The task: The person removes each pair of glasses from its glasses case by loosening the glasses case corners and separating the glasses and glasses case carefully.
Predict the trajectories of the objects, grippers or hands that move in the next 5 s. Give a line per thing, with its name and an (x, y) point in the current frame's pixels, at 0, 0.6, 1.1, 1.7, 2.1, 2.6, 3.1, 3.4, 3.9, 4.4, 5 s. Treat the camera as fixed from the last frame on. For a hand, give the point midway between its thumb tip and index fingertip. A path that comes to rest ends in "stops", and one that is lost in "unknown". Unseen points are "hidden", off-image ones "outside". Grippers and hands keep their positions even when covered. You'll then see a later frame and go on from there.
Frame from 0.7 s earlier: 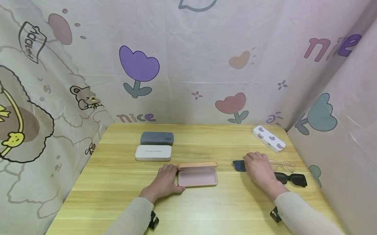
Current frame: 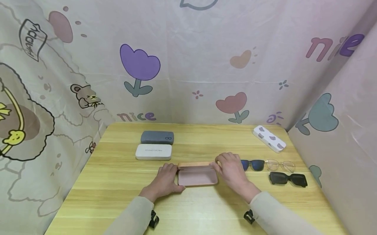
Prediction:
orange-tan glasses case: (198, 174) (198, 175) (198, 176) (197, 175) (197, 175) (197, 175) (188, 174) (180, 174) (173, 173) (155, 171) (146, 169)
left hand: (178, 180) (178, 180) (178, 180) (178, 180) (178, 178) (189, 186) (188, 185) (182, 185) (172, 183) (155, 180) (146, 178)
right hand: (210, 165) (209, 168) (209, 172) (210, 182) (208, 184) (207, 185) (197, 184) (189, 183) (184, 184) (174, 182) (203, 161)

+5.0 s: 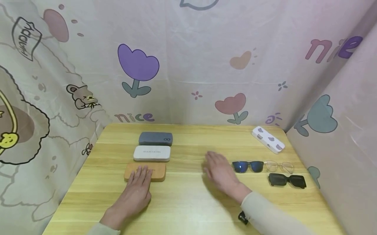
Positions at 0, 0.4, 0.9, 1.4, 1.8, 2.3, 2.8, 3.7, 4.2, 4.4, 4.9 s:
white bear-print glasses case: (269, 140) (269, 140) (267, 138) (252, 137) (224, 140) (200, 154) (196, 171) (200, 186) (203, 184) stops
right hand: (202, 163) (244, 141) (268, 141) (250, 142) (222, 146) (199, 161) (199, 179) (205, 191) (208, 188) stops

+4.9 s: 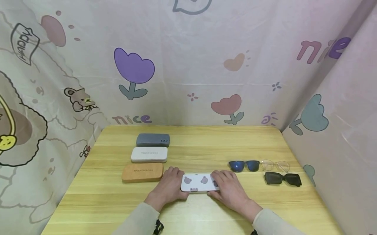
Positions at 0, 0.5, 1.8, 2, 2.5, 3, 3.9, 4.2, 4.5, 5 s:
right hand: (206, 186) (205, 187) (205, 186) (205, 185) (205, 186) (205, 184) (206, 172) (209, 168) (209, 183) (207, 183)

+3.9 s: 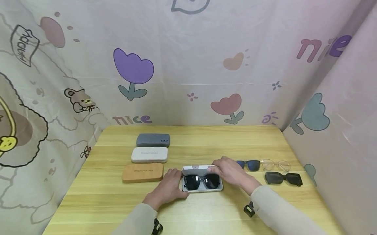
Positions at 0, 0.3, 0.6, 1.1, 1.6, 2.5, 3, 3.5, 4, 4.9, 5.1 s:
black rounded sunglasses: (201, 181) (201, 181) (201, 181) (201, 181) (200, 180) (199, 180) (201, 180) (213, 182) (235, 181) (248, 179) (248, 179)
right hand: (206, 172) (209, 168) (209, 183) (207, 183) (199, 179) (201, 181) (201, 183) (213, 184) (236, 183) (249, 177) (249, 177)

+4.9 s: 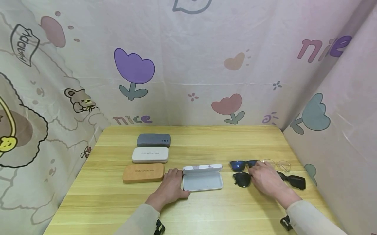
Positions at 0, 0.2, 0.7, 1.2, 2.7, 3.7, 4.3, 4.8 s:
left hand: (182, 185) (182, 185) (182, 185) (182, 185) (182, 186) (182, 187) (181, 185) (196, 192)
right hand: (250, 177) (250, 177) (249, 178) (243, 175) (213, 175) (212, 189) (210, 188) (208, 192)

